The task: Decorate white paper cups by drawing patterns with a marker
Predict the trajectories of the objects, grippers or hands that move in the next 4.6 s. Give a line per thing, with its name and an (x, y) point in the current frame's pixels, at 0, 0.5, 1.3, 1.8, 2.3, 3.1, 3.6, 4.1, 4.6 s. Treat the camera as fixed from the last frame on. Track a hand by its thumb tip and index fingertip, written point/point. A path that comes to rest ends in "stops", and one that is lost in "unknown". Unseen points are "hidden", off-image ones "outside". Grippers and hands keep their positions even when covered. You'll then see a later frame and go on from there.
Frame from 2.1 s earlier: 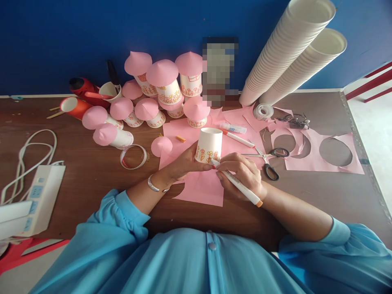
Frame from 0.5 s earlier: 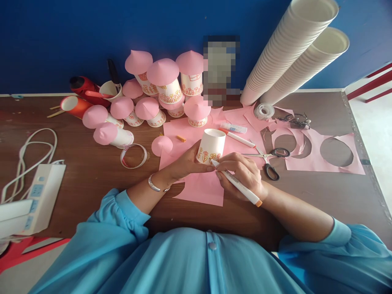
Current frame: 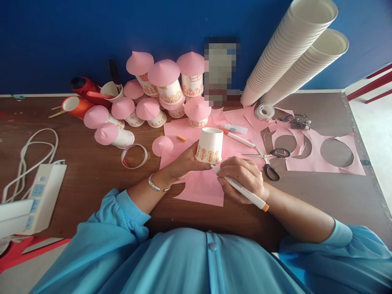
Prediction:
right hand: (221, 176)/(218, 177) (221, 174)/(218, 173) (221, 170)/(220, 171) (224, 167)/(223, 169) (222, 170)/(220, 171) (219, 171)/(218, 171) (221, 174)/(220, 175) (222, 174)/(220, 175) (222, 170)/(219, 170)

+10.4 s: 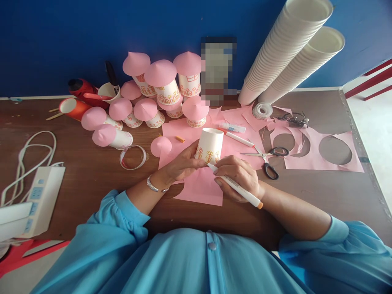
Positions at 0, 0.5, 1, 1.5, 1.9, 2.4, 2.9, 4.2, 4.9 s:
right hand: (217, 177)/(216, 176) (220, 175)/(217, 172) (220, 171)/(219, 171) (220, 168)/(218, 168) (223, 166)/(221, 166) (221, 170)/(219, 170) (220, 168)/(218, 170) stops

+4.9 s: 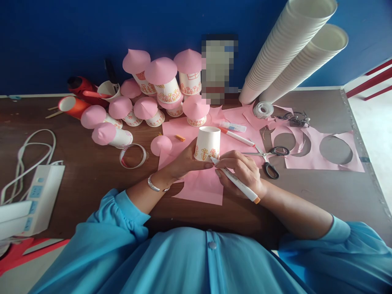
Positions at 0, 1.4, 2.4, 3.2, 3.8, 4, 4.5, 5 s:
right hand: (218, 168)/(216, 167) (220, 173)/(218, 172) (222, 166)/(220, 166) (221, 169)/(220, 171) (220, 168)/(219, 169) (219, 168)/(218, 170) (220, 174)/(218, 175) (219, 174)/(217, 174)

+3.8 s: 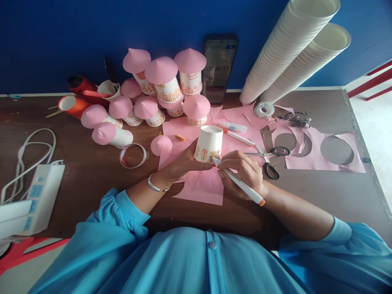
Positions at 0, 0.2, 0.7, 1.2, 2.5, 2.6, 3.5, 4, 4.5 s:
right hand: (220, 169)/(219, 169) (219, 169)/(218, 170) (220, 175)/(218, 176) (220, 174)/(217, 174) (221, 168)/(220, 169) (222, 167)/(220, 169) (221, 171)/(220, 173) (220, 169)/(219, 171) (219, 176)/(217, 177)

